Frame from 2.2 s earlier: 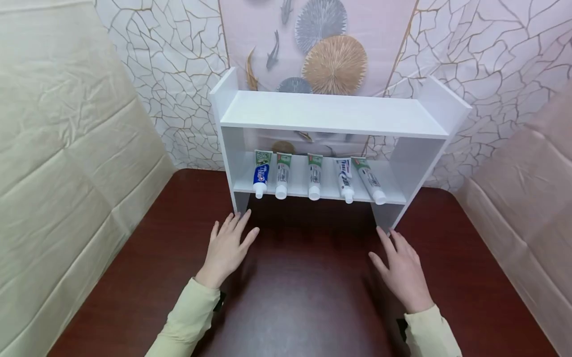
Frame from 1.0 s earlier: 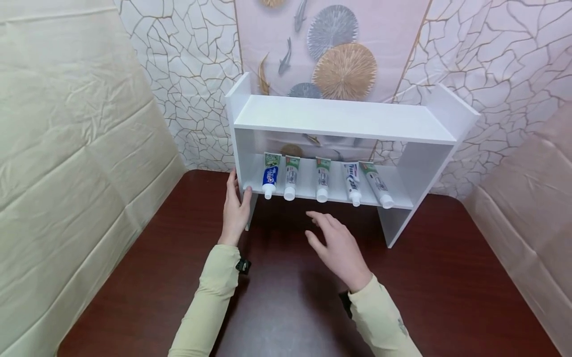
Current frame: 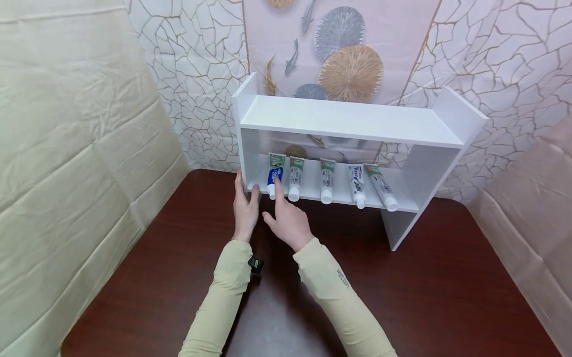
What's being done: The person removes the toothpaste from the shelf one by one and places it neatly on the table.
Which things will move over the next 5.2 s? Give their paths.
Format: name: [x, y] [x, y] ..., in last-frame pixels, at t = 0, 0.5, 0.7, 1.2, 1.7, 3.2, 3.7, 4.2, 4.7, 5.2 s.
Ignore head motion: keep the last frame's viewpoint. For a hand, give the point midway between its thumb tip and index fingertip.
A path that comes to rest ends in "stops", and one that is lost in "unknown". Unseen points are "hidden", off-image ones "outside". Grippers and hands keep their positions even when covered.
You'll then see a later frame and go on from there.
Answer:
blue and green Crest toothpaste tube: [275, 175] [276, 180] [275, 181] [274, 182] [277, 191] [295, 244] [295, 256] [291, 263] stops
right hand: [276, 195] [273, 194] [273, 191] [274, 195] [280, 206] [302, 252] [303, 261] [295, 272] [292, 275] [291, 260]

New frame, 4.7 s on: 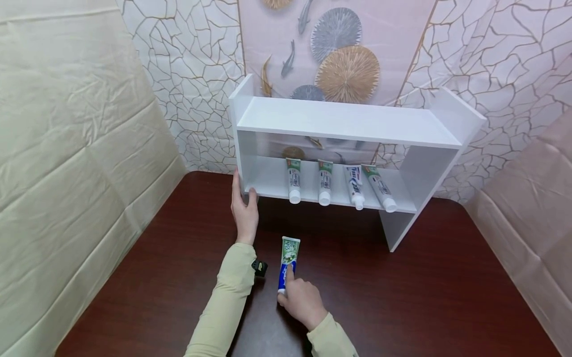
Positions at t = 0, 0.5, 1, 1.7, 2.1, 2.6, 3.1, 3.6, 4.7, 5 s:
white and green toothpaste tube: [294, 179] [294, 179] [294, 179] [292, 183] [291, 188] [293, 191] [293, 196] [294, 200] [296, 212] [296, 215]
right hand: [291, 278] [290, 262] [296, 212] [292, 198] [294, 200] [296, 204] [298, 210] [299, 215] [302, 230] [302, 236]

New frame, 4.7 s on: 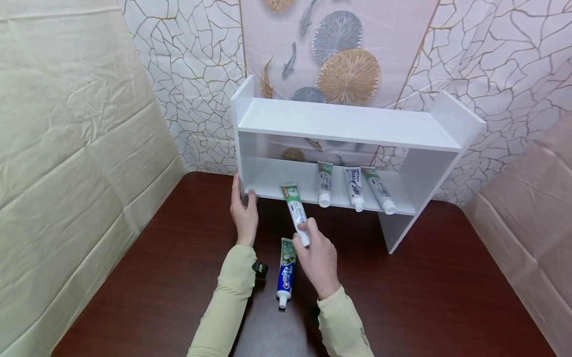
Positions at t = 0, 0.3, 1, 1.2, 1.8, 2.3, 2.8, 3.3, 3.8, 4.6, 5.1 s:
white and green toothpaste tube: [297, 213] [296, 217] [303, 239] [306, 240] [329, 252] [327, 261] [326, 265] [325, 268] stops
right hand: [302, 231] [303, 238] [315, 251] [318, 251] [338, 256] [334, 268] [331, 274] [330, 279] [330, 279] [332, 264] [329, 240]

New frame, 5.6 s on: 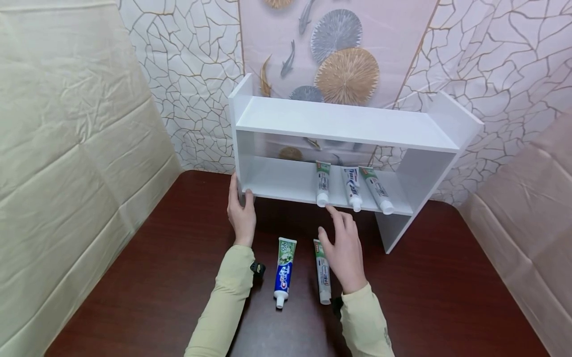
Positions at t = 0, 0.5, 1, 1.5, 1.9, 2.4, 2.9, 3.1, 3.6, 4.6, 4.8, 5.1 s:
white and green toothpaste tube: [323, 183] [323, 183] [323, 183] [320, 187] [322, 189] [323, 196] [324, 200] [326, 202] [329, 208] [336, 220] [338, 224] [343, 234]
right hand: [328, 216] [324, 202] [322, 198] [325, 197] [327, 200] [327, 209] [329, 213] [330, 216] [334, 225] [343, 239] [344, 243] [349, 250]

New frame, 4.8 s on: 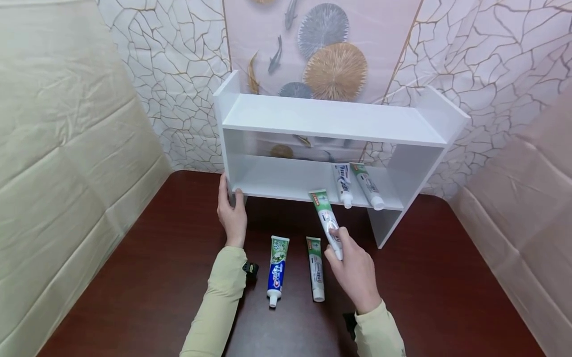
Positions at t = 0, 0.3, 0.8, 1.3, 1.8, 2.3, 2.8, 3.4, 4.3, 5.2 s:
white and green toothpaste tube: [328, 221] [333, 232] [351, 253] [352, 266] [352, 268] stops
white toothpaste tube with blue lettering: [344, 183] [344, 183] [344, 183] [344, 183] [344, 183] [344, 183] [344, 183] [344, 183] [342, 191] [351, 207]
right hand: [335, 240] [339, 247] [357, 263] [359, 272] [357, 277] [357, 279] [357, 269] [355, 210] [349, 202] [360, 218]

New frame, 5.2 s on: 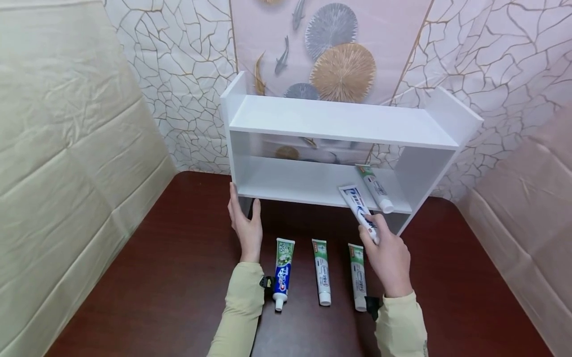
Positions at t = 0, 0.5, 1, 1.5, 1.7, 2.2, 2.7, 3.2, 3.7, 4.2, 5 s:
white toothpaste tube with blue lettering: [359, 210] [380, 221] [403, 248] [399, 271] [394, 276] [385, 275] [385, 281] [382, 277] stops
right hand: [368, 221] [389, 227] [415, 255] [411, 273] [407, 277] [392, 284] [392, 284] [394, 234] [385, 196] [381, 194] [385, 203]

